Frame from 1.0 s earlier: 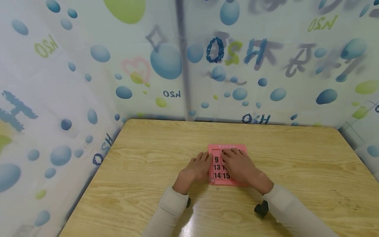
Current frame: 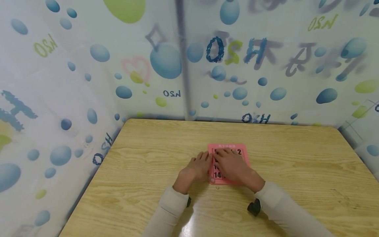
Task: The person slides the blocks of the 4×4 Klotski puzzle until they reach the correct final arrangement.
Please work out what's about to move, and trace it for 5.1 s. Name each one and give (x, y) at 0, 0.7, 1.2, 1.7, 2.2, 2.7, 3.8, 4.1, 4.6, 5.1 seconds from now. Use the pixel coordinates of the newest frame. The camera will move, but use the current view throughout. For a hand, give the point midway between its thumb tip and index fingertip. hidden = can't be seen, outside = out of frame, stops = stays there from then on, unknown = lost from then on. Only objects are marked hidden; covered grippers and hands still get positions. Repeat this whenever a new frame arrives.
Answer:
pink number 1 tile: (232, 151) (231, 151) (231, 151) (229, 152) (224, 152) stops
right hand: (211, 159) (221, 158) (228, 160) (226, 160) (222, 160) (221, 160) (237, 159) (235, 160) (232, 159) (228, 160)

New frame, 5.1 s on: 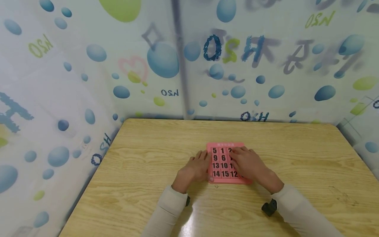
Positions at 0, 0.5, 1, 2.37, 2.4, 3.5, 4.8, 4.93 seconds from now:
pink number 4 tile: (241, 165) (241, 165) (241, 165) (241, 165) (241, 165) (241, 165) (240, 158) (240, 157)
right hand: (227, 159) (234, 162) (236, 164) (236, 160) (236, 160) (239, 170) (237, 164) (238, 165)

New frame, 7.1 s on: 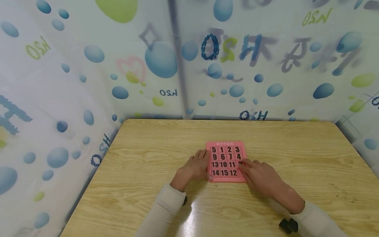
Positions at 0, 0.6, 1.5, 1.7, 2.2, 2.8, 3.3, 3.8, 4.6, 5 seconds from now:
pink number 12 tile: (233, 173) (233, 173) (234, 173) (235, 173) (240, 173) (242, 173) hidden hidden hidden hidden
pink number 15 tile: (224, 173) (224, 173) (224, 173) (224, 173) (224, 173) (224, 173) (225, 173) (226, 173) (232, 173) (233, 173)
right hand: (237, 171) (231, 179) (232, 180) (232, 181) (238, 181) (239, 180) (224, 180) (222, 182) (229, 182) (229, 181)

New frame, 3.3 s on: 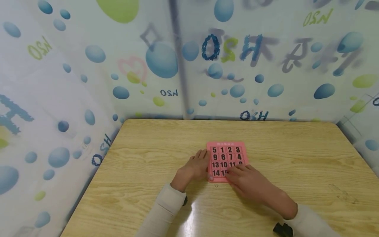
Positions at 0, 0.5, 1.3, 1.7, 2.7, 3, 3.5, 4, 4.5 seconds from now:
pink number 15 tile: (225, 173) (226, 173) (233, 173) (233, 173) hidden hidden hidden hidden hidden
pink number 14 tile: (216, 173) (216, 173) (216, 173) (216, 173) (218, 173) (220, 173) (223, 173) (225, 173) hidden
right hand: (224, 181) (223, 182) (229, 182) (229, 181) (216, 180) (218, 180) (221, 180) (222, 180) (214, 172)

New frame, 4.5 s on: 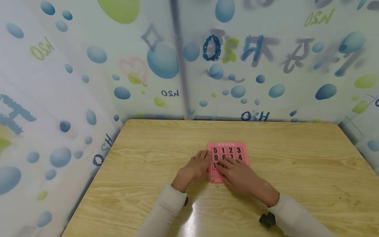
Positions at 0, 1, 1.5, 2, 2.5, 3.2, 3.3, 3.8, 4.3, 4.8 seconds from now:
pink number 13 tile: (216, 165) (217, 171) stops
right hand: (215, 173) (214, 178) (214, 181) (213, 169) (212, 167) (212, 167) (212, 167) (213, 167) (213, 165) (212, 168)

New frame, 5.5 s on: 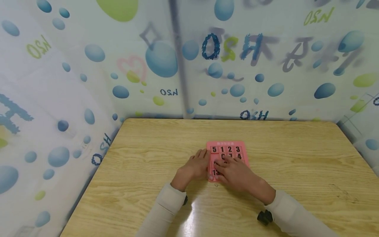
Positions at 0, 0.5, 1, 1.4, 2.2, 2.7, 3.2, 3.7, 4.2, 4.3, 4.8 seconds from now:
right hand: (212, 171) (213, 162) (210, 157) (209, 158) (209, 159) (210, 163) (209, 165) (215, 160) (218, 158) (217, 158) (214, 158)

